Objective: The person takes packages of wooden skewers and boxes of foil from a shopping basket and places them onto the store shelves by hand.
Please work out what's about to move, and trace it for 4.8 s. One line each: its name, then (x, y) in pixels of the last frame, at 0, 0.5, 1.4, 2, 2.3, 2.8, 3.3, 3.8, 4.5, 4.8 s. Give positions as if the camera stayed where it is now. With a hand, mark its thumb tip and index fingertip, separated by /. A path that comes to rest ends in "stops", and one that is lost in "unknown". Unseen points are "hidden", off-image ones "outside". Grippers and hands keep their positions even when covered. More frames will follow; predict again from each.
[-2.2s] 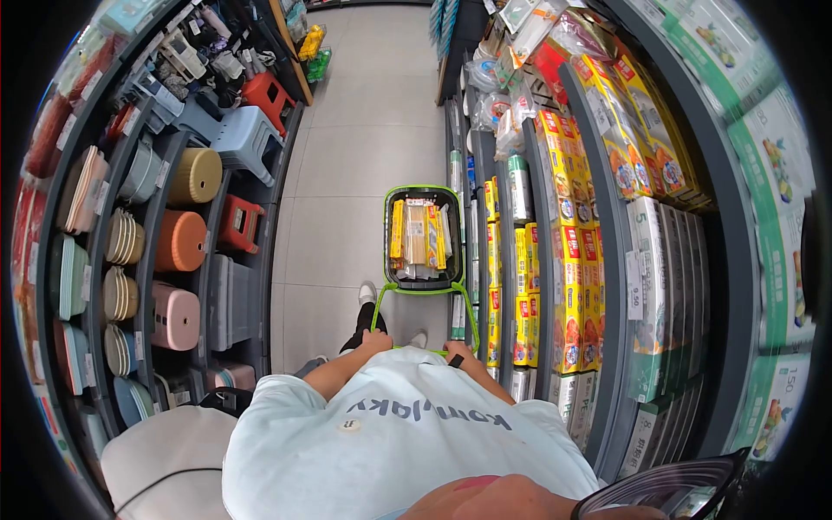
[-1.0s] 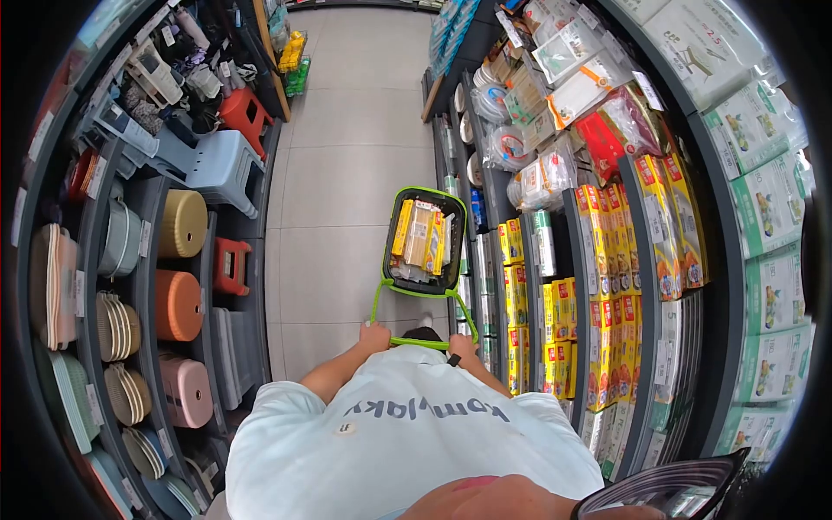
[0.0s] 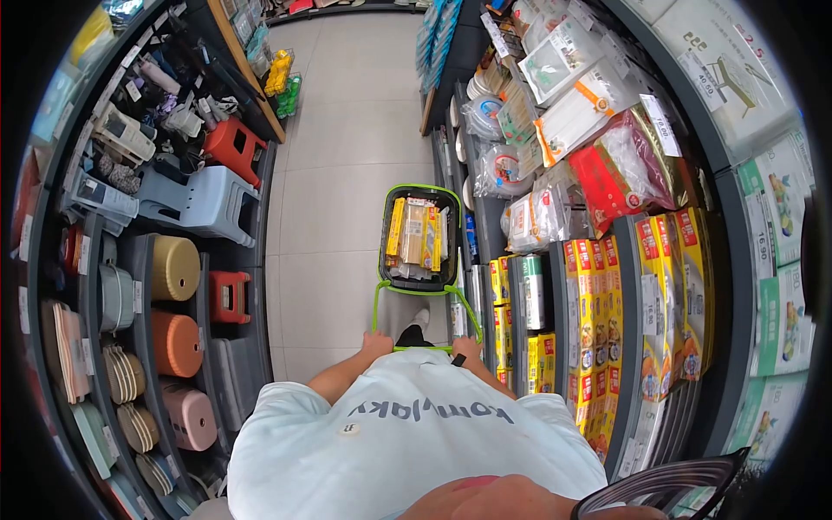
black shopping basket with green handle: (420, 238) (433, 222) (419, 180) (397, 149) (398, 144) (401, 130) (409, 122) (412, 123) (396, 127) (398, 137)
pack of wooden skewers with orange bear label: (413, 233) (427, 218) (413, 176) (392, 143) (393, 139) (397, 125) (405, 117) (409, 118) (392, 124) (394, 132)
long yellow foil box: (395, 227) (408, 213) (397, 169) (379, 135) (379, 131) (384, 117) (393, 110) (395, 110) (379, 116) (379, 125)
left hand: (387, 349)/(385, 347) (406, 335)/(403, 333) (385, 279)/(384, 278) (334, 228)/(334, 227) (336, 229)/(335, 228) (340, 212)/(340, 213) (354, 203)/(353, 204) (351, 203)/(350, 204) (332, 202)/(334, 201) (345, 208)/(351, 206)
right hand: (455, 347)/(456, 347) (471, 333)/(472, 332) (450, 291)/(451, 290) (409, 238)/(410, 243) (407, 231)/(410, 235) (414, 214)/(415, 219) (424, 197)/(426, 200) (420, 201)/(423, 204) (385, 228)/(394, 229) (396, 240)/(404, 242)

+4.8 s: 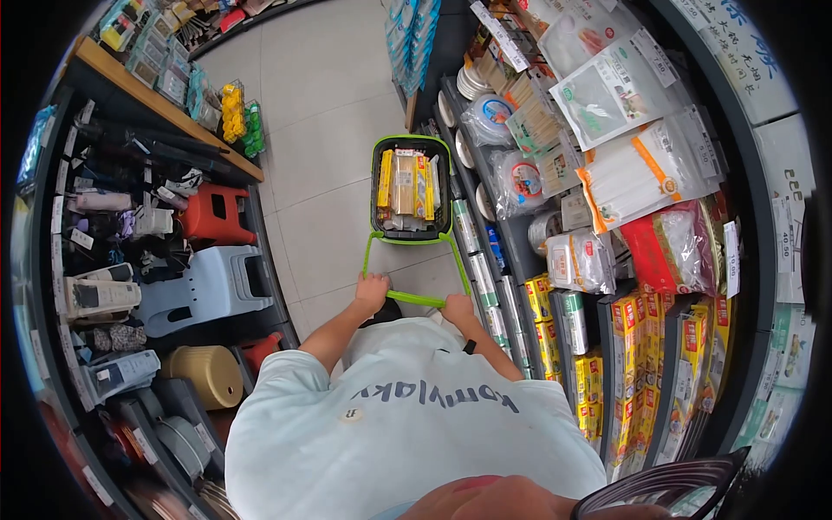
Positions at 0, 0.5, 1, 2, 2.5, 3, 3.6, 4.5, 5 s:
black shopping basket with green handle: (411, 188) (413, 207) (416, 223) (416, 215) (413, 183) (400, 151) stops
pack of wooden skewers with orange bear label: (404, 183) (406, 201) (409, 219) (408, 211) (403, 179) (393, 146) stops
long yellow foil box: (385, 178) (386, 198) (388, 219) (387, 210) (384, 180) (374, 141) stops
left hand: (380, 290)/(384, 285) (402, 338)/(401, 338) (418, 360)/(416, 354) (416, 342)/(416, 339) (416, 298)/(415, 299) (373, 238)/(373, 240) (375, 226)/(381, 224) (374, 189)/(386, 184) (374, 187)/(385, 182)
right hand: (441, 307)/(449, 305) (467, 336)/(471, 335) (479, 351)/(485, 349) (477, 337)/(479, 334) (478, 287)/(478, 286) (439, 239)/(441, 237) (453, 222)/(447, 221) (447, 182)/(446, 185) (413, 159)/(414, 158)

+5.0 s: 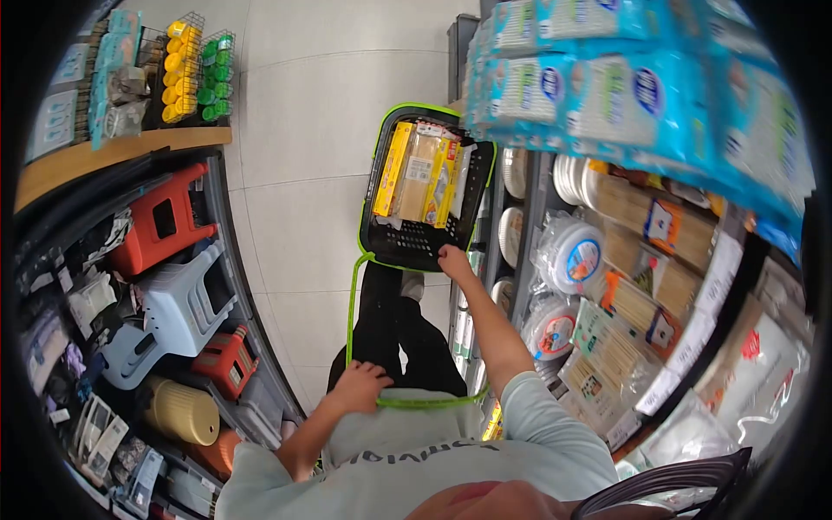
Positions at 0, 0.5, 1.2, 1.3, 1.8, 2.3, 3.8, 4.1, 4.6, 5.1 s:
pack of wooden skewers with orange bear label: (417, 173) (417, 172) (413, 175) (413, 178) (419, 264) (516, 488) (548, 506) (545, 510) outside outside
left hand: (375, 400)/(390, 384) (374, 386)/(385, 372) (368, 386)/(379, 367) (369, 390)/(381, 370) (418, 414)/(398, 369) outside/(527, 502) outside outside outside outside
right hand: (439, 258)/(440, 252) (396, 205)/(413, 195) (400, 201)/(409, 194) (400, 205)/(405, 196) (428, 333)/(427, 307) outside/(551, 514) outside/(494, 512) outside/(490, 518) outside outside

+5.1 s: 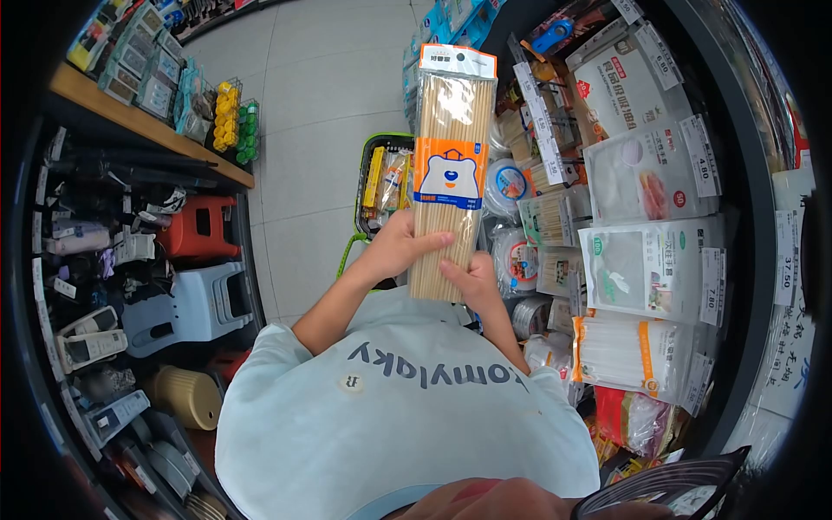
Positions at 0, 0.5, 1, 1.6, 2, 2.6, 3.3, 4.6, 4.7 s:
pack of wooden skewers with orange bear label: (450, 173) (453, 176) (458, 178) (459, 177) (459, 176) (458, 178) (451, 238) (494, 126) (493, 126)
left hand: (450, 239)/(454, 229) (451, 255)/(458, 236) (452, 249)/(460, 234) (455, 251)/(463, 234) (455, 252)/(464, 231) (456, 253)/(463, 235) (420, 271)/(411, 254) (375, 299)/(373, 283) (376, 299)/(374, 283)
right hand: (442, 265)/(435, 267) (449, 268)/(440, 264) (441, 268)/(432, 248) (443, 269)/(434, 246) (443, 266)/(434, 244) (443, 267)/(436, 248) (495, 214)/(488, 202) (533, 87)/(532, 85) (534, 87)/(532, 84)

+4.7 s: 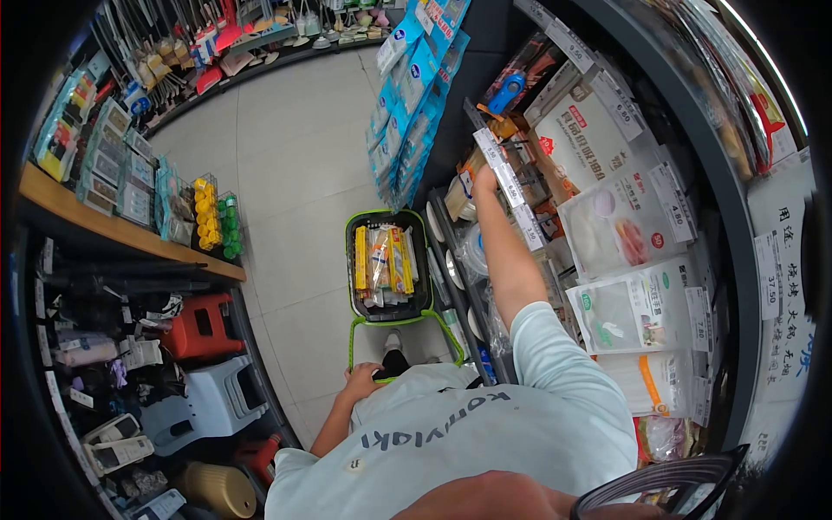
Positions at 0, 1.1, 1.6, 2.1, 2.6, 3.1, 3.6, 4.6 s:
black shopping basket with green handle: (389, 266) (389, 266) (389, 266) (392, 273) (402, 297) (417, 347) (419, 389) (432, 448)
pack of wooden skewers with orange bear label: (465, 192) (477, 178) (481, 190) (481, 190) (481, 190) (481, 190) (481, 190) hidden
long yellow foil box: (360, 259) (360, 259) (360, 259) (363, 263) (371, 285) (387, 341) (388, 383) (406, 452)
left hand: (387, 385)/(382, 370) (389, 382)/(387, 367) (390, 382)/(388, 368) (400, 392)/(394, 380) (413, 424)/(402, 417) (437, 469)/(430, 465) (424, 500)/(417, 495) outside
right hand: (497, 152)/(495, 147) (484, 171)/(498, 177) (451, 227)/(454, 219) (425, 364)/(434, 366) (449, 414)/(453, 405) (473, 449)/(478, 446) (457, 485)/(464, 481) outside

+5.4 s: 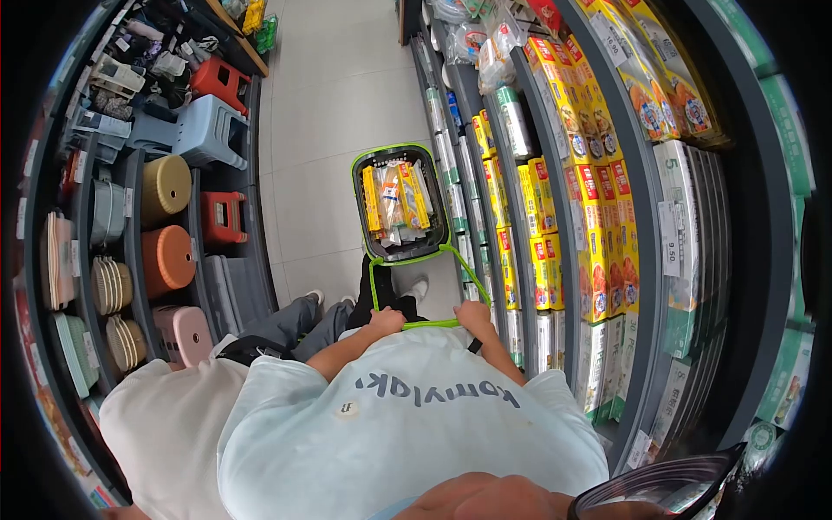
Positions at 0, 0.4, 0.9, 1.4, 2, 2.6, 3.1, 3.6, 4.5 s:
black shopping basket with green handle: (400, 203) (403, 203) (420, 206) stops
long yellow foil box: (370, 199) (375, 199) (396, 200) (396, 196) (389, 173) (388, 161) (393, 190) (394, 191) (406, 163)
left hand: (399, 328)/(404, 325) (398, 333)/(404, 328) (399, 328)/(404, 326) (403, 323)/(407, 320) (395, 295)/(400, 292) (374, 264)/(386, 263) (388, 251)/(393, 249) (391, 253)/(394, 251) (396, 262)/(396, 258)
right hand: (454, 310)/(465, 312) (456, 310)/(466, 313) (460, 316)/(469, 319) (462, 301)/(469, 301) (444, 269)/(448, 274) (407, 215)/(414, 217) (391, 210)/(402, 208) (396, 209)/(405, 210) (407, 174)/(409, 176)

